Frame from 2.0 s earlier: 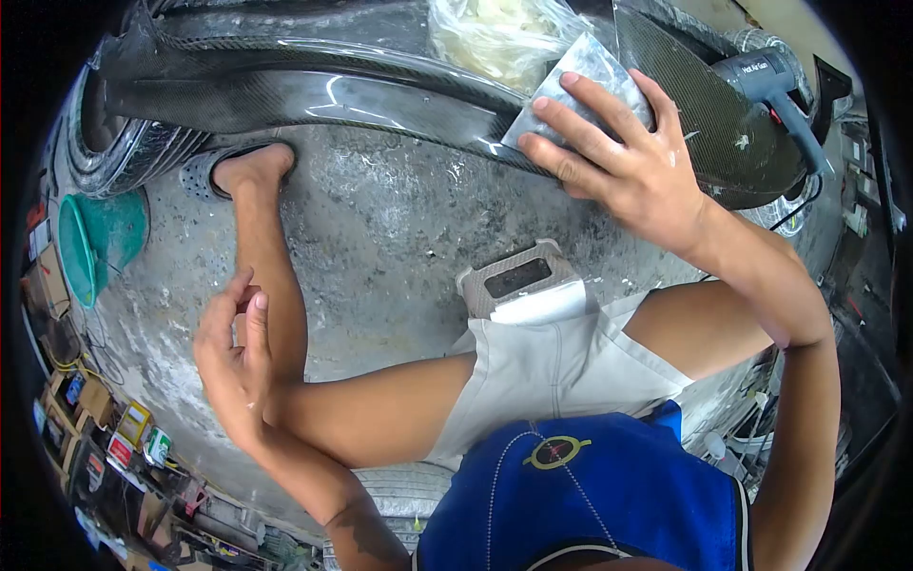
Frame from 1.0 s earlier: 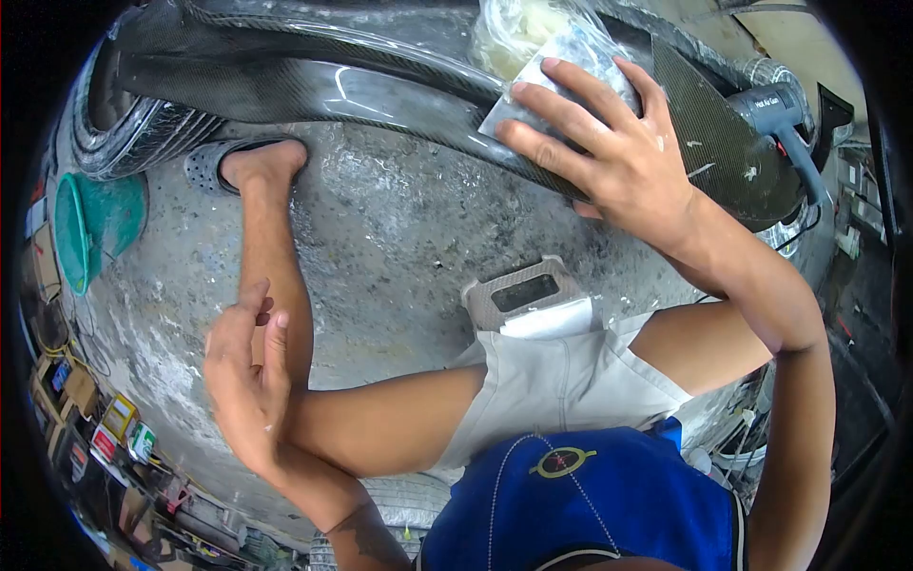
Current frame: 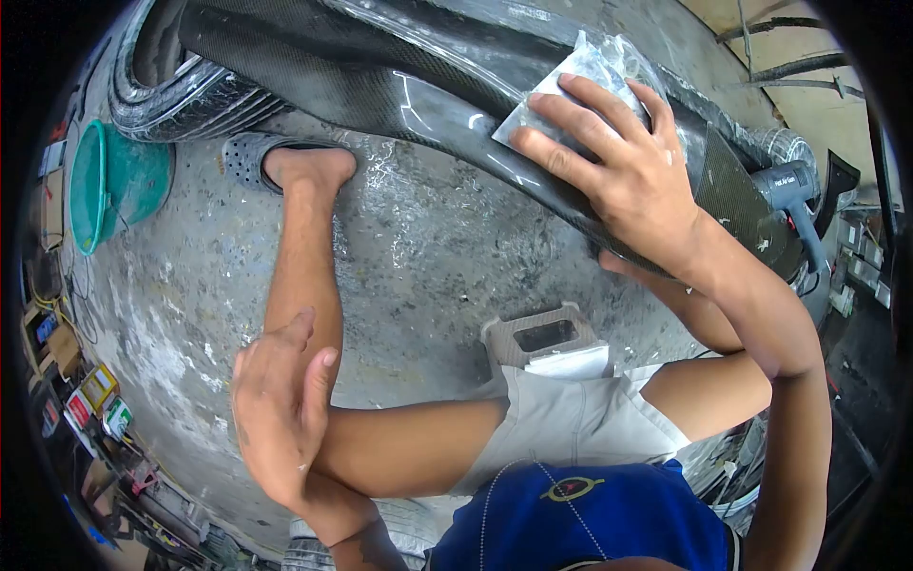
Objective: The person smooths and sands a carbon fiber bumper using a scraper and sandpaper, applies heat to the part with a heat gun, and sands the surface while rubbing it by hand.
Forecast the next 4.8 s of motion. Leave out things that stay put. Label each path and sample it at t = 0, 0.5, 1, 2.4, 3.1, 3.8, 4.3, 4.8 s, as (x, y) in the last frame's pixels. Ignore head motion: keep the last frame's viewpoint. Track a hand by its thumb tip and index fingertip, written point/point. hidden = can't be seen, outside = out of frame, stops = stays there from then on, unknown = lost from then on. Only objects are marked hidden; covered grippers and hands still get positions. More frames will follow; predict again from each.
square metal scraper plate: (568, 110) (509, 64) (442, 26) outside (833, 259) (780, 271) (694, 232) (664, 207)
left hand: (324, 349)/(302, 318) (320, 360)/(294, 321) (319, 371)/(293, 323) (345, 334)/(321, 294) (800, 181)/(784, 146) (701, 136)/(698, 127) (442, 13)/outside (228, 335)/(226, 324)
right hand: (578, 163)/(526, 137) (523, 118)/(463, 94) (467, 69)/(397, 51) outside (826, 278)/(822, 253) (767, 303)/(781, 274) (686, 268)/(669, 244) (658, 248)/(629, 216)

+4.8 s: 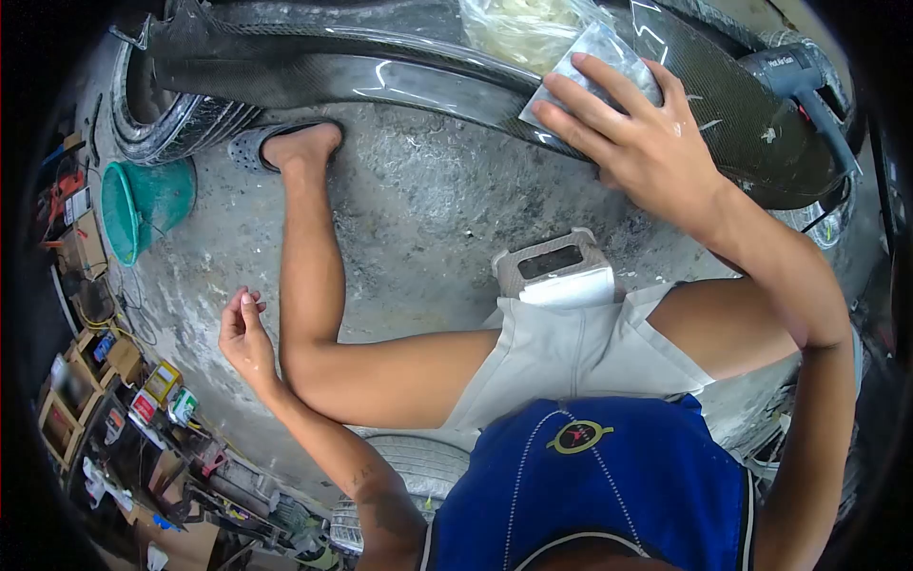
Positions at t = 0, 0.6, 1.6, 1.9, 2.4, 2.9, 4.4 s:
square metal scraper plate: (591, 89) (625, 102) (574, 70) (552, 57) (529, 42) (503, 36) outside
left hand: (242, 293)/(242, 286) (258, 293)/(260, 286) (262, 291)/(265, 288) (262, 289)/(265, 287) (261, 290)/(264, 289) (261, 292)/(264, 291) (261, 299)/(262, 296)
right hand: (603, 137)/(545, 105) (638, 172)/(578, 114) (600, 110)/(525, 86) (580, 97)/(503, 75) (554, 88)/(480, 65) (533, 87)/(448, 55) (335, 16)/(285, 22)

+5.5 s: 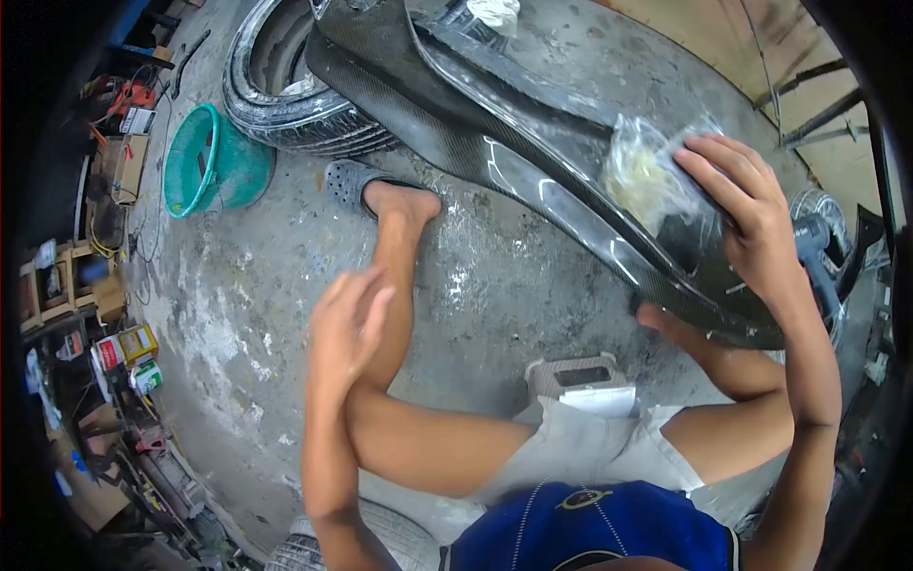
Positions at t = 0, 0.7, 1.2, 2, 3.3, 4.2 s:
square metal scraper plate: (702, 160) (806, 328) (825, 349) (817, 353) (810, 348) (807, 350)
left hand: (386, 286)/(379, 269) (513, 99)/(526, 94) (543, 74)/(540, 64) (656, 160)/(654, 155) (696, 159)/(715, 157) (484, 56)/(493, 52)
right hand: (729, 189)/(686, 148) (814, 346)/(814, 314) (820, 358)/(828, 334) (821, 376)/(825, 344) (807, 376)/(811, 340) (807, 381)/(811, 347)

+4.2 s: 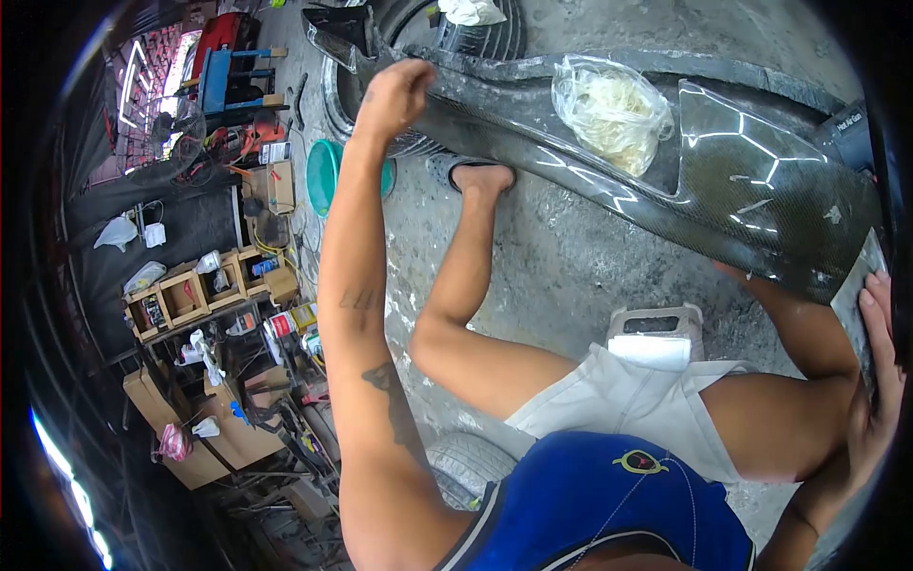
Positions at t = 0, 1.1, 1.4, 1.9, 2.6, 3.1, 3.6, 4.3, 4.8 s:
square metal scraper plate: (860, 300) (486, 106) (470, 100) (443, 93) (465, 99) (412, 78) (668, 20) (852, 256) (795, 260)
left hand: (428, 77)/(435, 70) (532, 133)/(524, 133) (443, 157)/(444, 157) (434, 161)/(438, 160) (439, 159)/(436, 155) (437, 157)/(436, 153) (438, 104)/(435, 96) (596, 81)/(599, 77) (628, 209)/(633, 171)
right hand: (865, 360)/(859, 294) (497, 116)/(466, 111) (487, 112)/(459, 107) (457, 105)/(434, 102) (484, 115)/(452, 113) (426, 78)/(404, 84) (731, 45)/(633, 8) (869, 303)/(855, 259) (808, 312)/(787, 266)

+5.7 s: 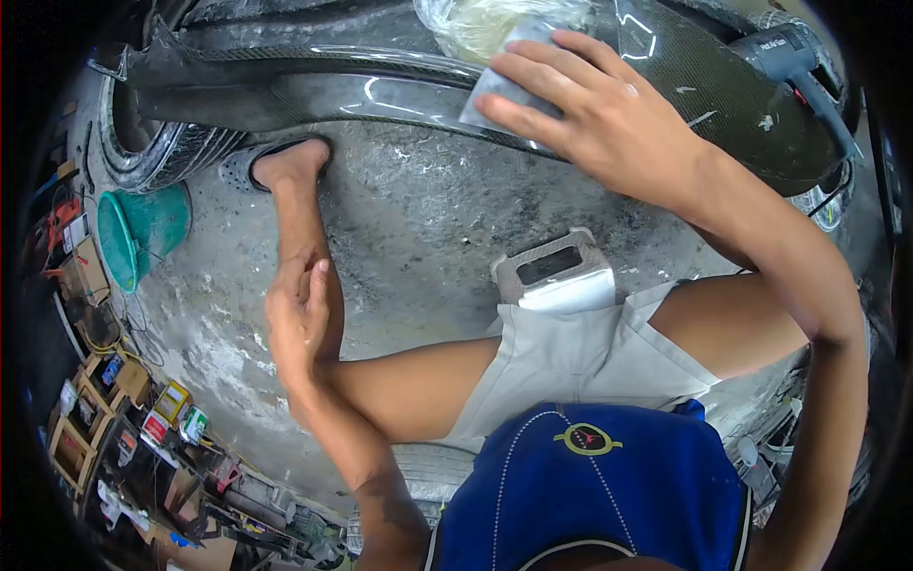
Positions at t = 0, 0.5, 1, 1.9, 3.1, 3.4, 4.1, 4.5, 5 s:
square metal scraper plate: (522, 83) (584, 103) (454, 69) (768, 36) (781, 155) (785, 163) (811, 173) (835, 189) (832, 187)
left hand: (318, 260)/(312, 247) (324, 275)/(316, 261) (323, 279)/(312, 262) (403, 135)/(352, 80) (550, 129)/(462, 64) (510, 119)/(408, 65) (265, 36)/(258, 34) outside (696, 104)/(694, 82)
right hand: (555, 127)/(496, 102) (610, 152)/(555, 129) (488, 109)/(428, 89) (798, 55)/(783, 30) (808, 186)/(800, 153) (819, 184)/(796, 161) (839, 195)/(818, 166) (851, 207)/(841, 182) (850, 204)/(840, 181)

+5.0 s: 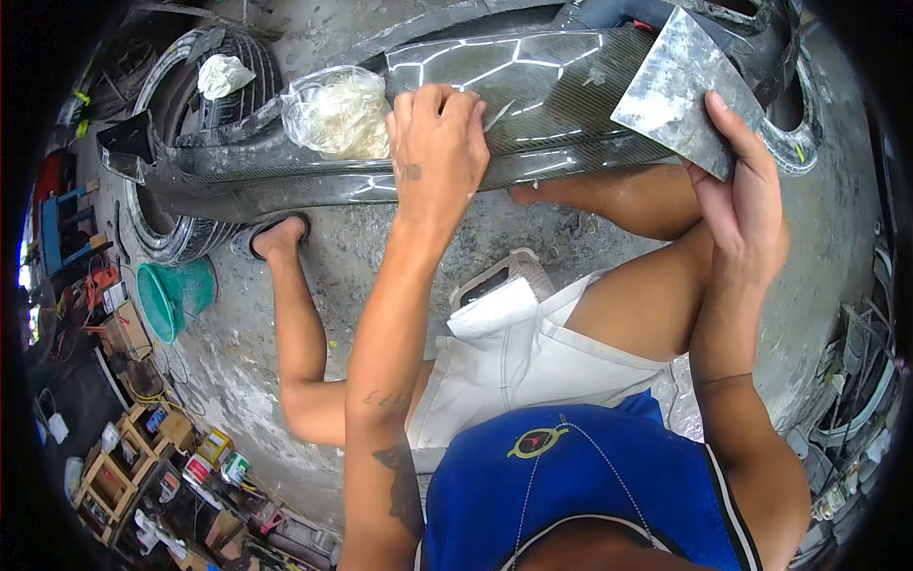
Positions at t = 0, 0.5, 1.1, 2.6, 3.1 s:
left hand: (484, 106)/(472, 90) (463, 101)/(454, 97) (318, 85)/(319, 79) (302, 86)/(290, 95) (476, 118)/(466, 97)

